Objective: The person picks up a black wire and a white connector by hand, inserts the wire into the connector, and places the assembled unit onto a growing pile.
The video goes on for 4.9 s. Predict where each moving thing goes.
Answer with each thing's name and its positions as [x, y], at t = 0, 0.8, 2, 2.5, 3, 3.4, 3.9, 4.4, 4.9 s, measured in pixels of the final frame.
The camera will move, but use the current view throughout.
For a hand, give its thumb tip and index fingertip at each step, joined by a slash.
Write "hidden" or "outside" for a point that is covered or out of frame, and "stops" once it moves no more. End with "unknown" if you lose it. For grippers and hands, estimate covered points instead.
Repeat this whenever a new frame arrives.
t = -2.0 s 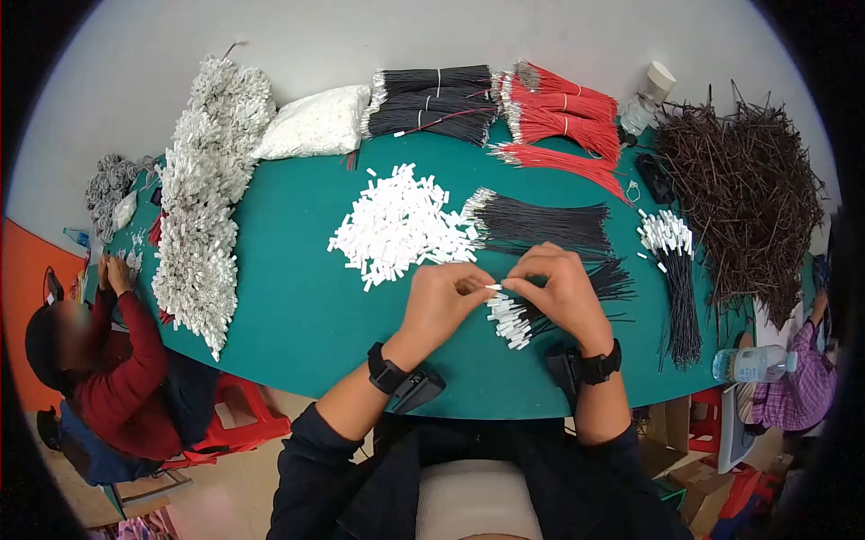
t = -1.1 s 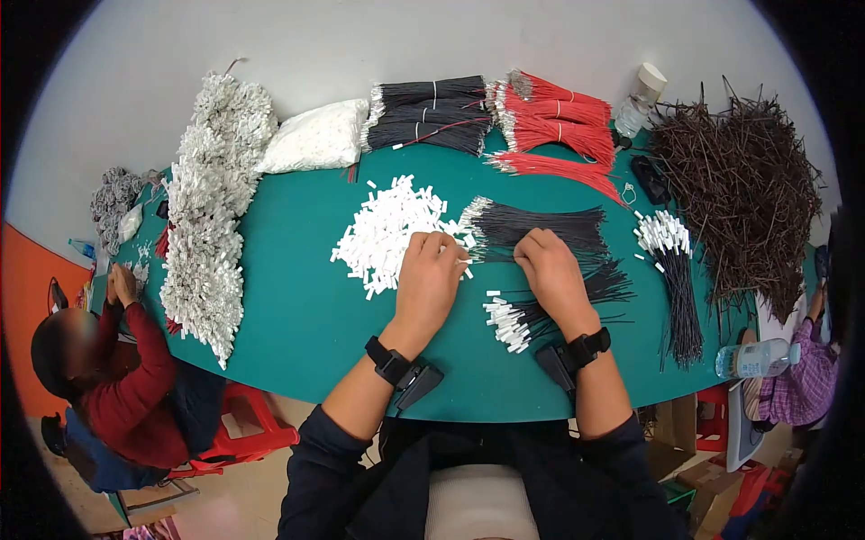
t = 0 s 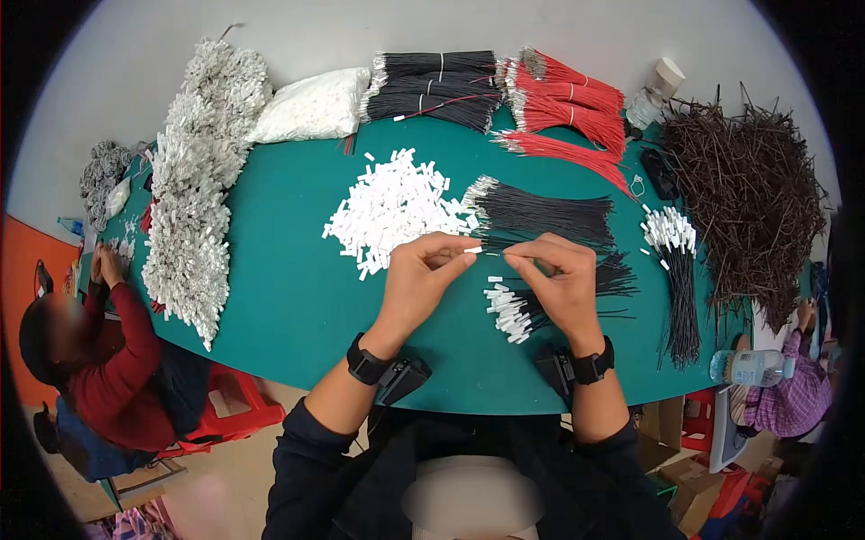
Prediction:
left hand: [471, 258]/[476, 242] [472, 254]/[480, 245] [476, 258]/[483, 251] [476, 258]/[483, 252] [477, 259]/[484, 254] [479, 259]/[484, 253] [491, 283]/[496, 265] [467, 260]/[473, 246] [465, 248]/[471, 237]
right hand: [511, 260]/[513, 249] [512, 260]/[515, 253] [505, 262]/[505, 257] [504, 263]/[503, 256] [502, 264]/[502, 257] [502, 266]/[504, 260] [522, 256]/[523, 240] [523, 247]/[524, 243] [525, 242]/[526, 237]

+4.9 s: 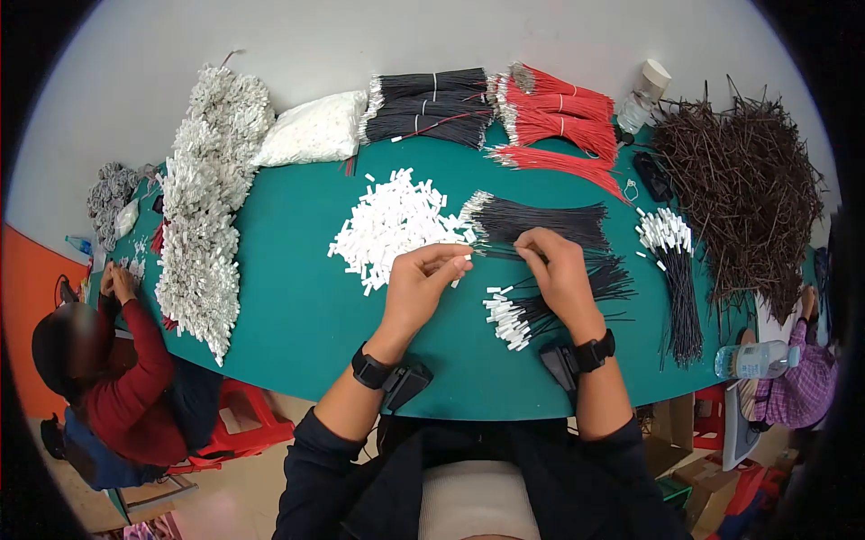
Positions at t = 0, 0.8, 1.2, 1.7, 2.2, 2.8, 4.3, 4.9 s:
white connector: [468, 256] [474, 264] [475, 265] [476, 266] [476, 268] [480, 273] [481, 272] hidden
black wire: [504, 254] [494, 265] [492, 267] [494, 266] [492, 268] [488, 274] [505, 269] hidden
left hand: [462, 261]/[468, 250] [469, 267]/[478, 256] [470, 269]/[478, 258] [472, 270]/[477, 257] [472, 272]/[475, 262] [476, 276]/[477, 269] [478, 273]/[482, 269] [461, 278]/[458, 265]
right hand: [520, 253]/[520, 248] [506, 270]/[505, 259] [503, 270]/[505, 264] [505, 270]/[508, 262] [503, 270]/[506, 265] [496, 275]/[498, 270] [515, 262]/[528, 265] [518, 262]/[519, 250]

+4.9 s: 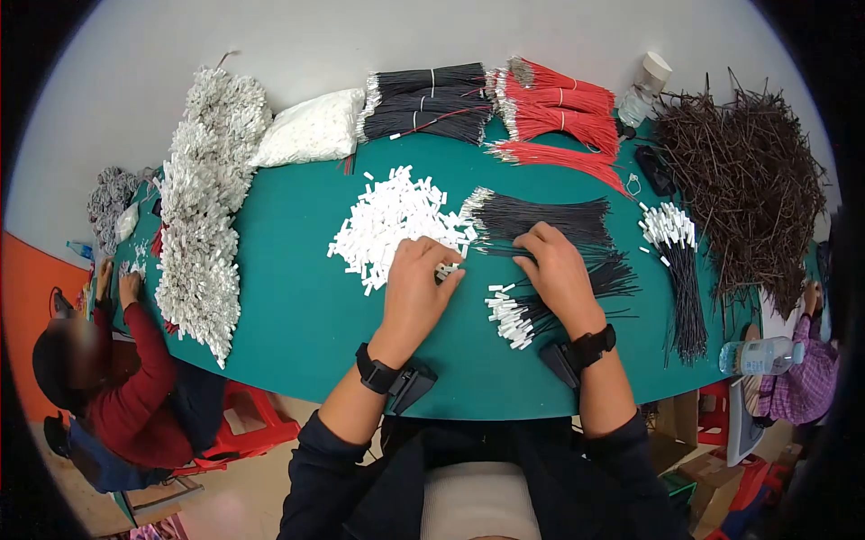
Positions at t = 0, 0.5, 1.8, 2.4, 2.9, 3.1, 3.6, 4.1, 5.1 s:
left hand: [462, 277]/[459, 264] [456, 282]/[454, 271] [470, 271]/[474, 258] [470, 271]/[472, 258] [473, 273]/[474, 261] [474, 275]/[474, 264] [476, 276]/[476, 267] [477, 278]/[478, 269] [454, 275]/[455, 255]
right hand: [520, 259]/[521, 247] [524, 255]/[526, 253] [506, 268]/[508, 262] [504, 271]/[508, 265] [501, 272]/[505, 266] [498, 274]/[502, 268] [498, 275]/[502, 269] [498, 277]/[500, 273] [515, 260]/[518, 254]

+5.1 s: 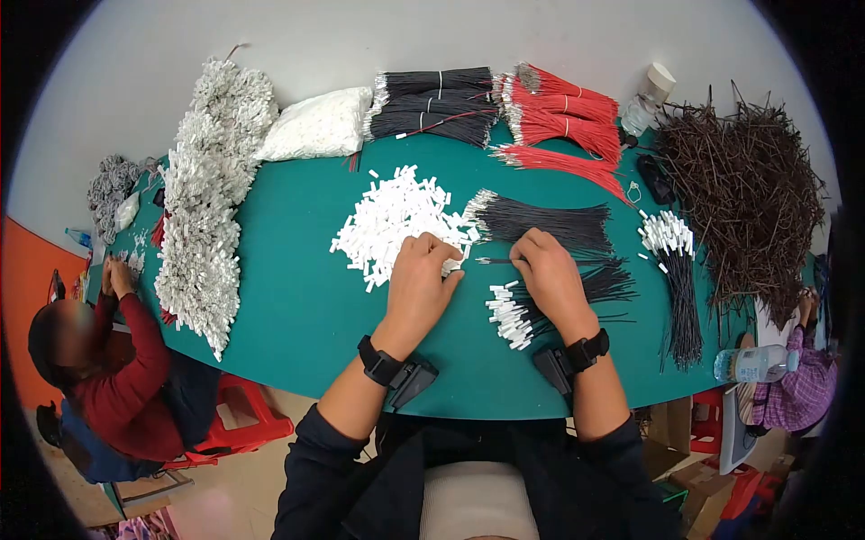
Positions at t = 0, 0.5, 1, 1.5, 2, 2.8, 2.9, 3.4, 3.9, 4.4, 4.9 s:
white connector: hidden [466, 256] [469, 253] [473, 256] [470, 255] [473, 263] [475, 260] [477, 263] stops
left hand: [456, 274]/[458, 255] [463, 264]/[469, 247] [465, 261]/[466, 242] [469, 265]/[468, 247] [467, 262]/[473, 243] [461, 264]/[478, 251] [466, 263]/[480, 250] [471, 268]/[473, 254] [472, 268]/[473, 255] [472, 270]/[472, 259] [476, 272]/[476, 262]

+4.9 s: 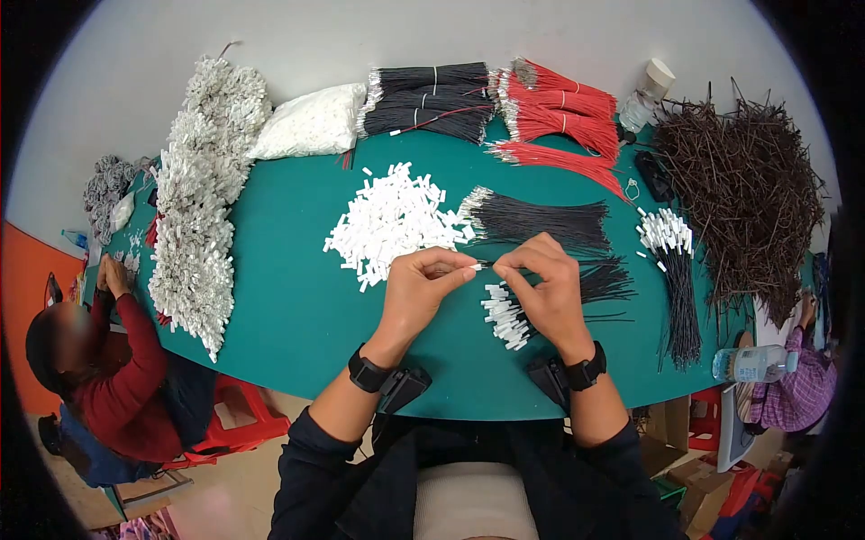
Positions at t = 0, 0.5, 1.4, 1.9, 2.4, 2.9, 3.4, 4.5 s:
left hand: [471, 272]/[471, 261] [474, 276]/[474, 266] [476, 273]/[474, 263] [446, 265]/[444, 254] [444, 269]/[442, 259] [462, 261]/[469, 254] [466, 267]/[473, 255] [468, 270]/[472, 257]

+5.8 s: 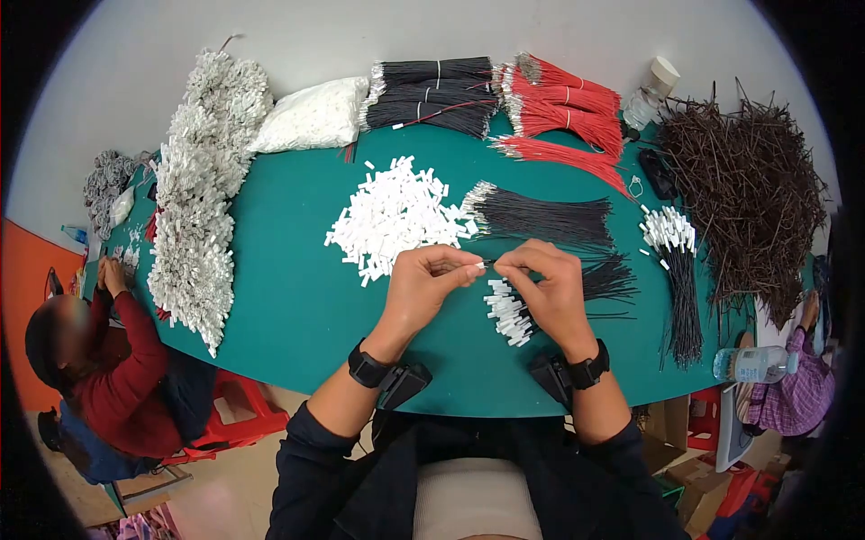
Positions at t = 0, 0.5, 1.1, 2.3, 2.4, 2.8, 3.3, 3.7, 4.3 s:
right hand: [500, 268]/[503, 263] [501, 267]/[504, 261] [499, 271]/[501, 265] [511, 263]/[515, 260] [511, 260]/[514, 260] [509, 264]/[513, 263] [512, 254]/[515, 248] [509, 262]/[509, 252] [507, 266]/[511, 260]

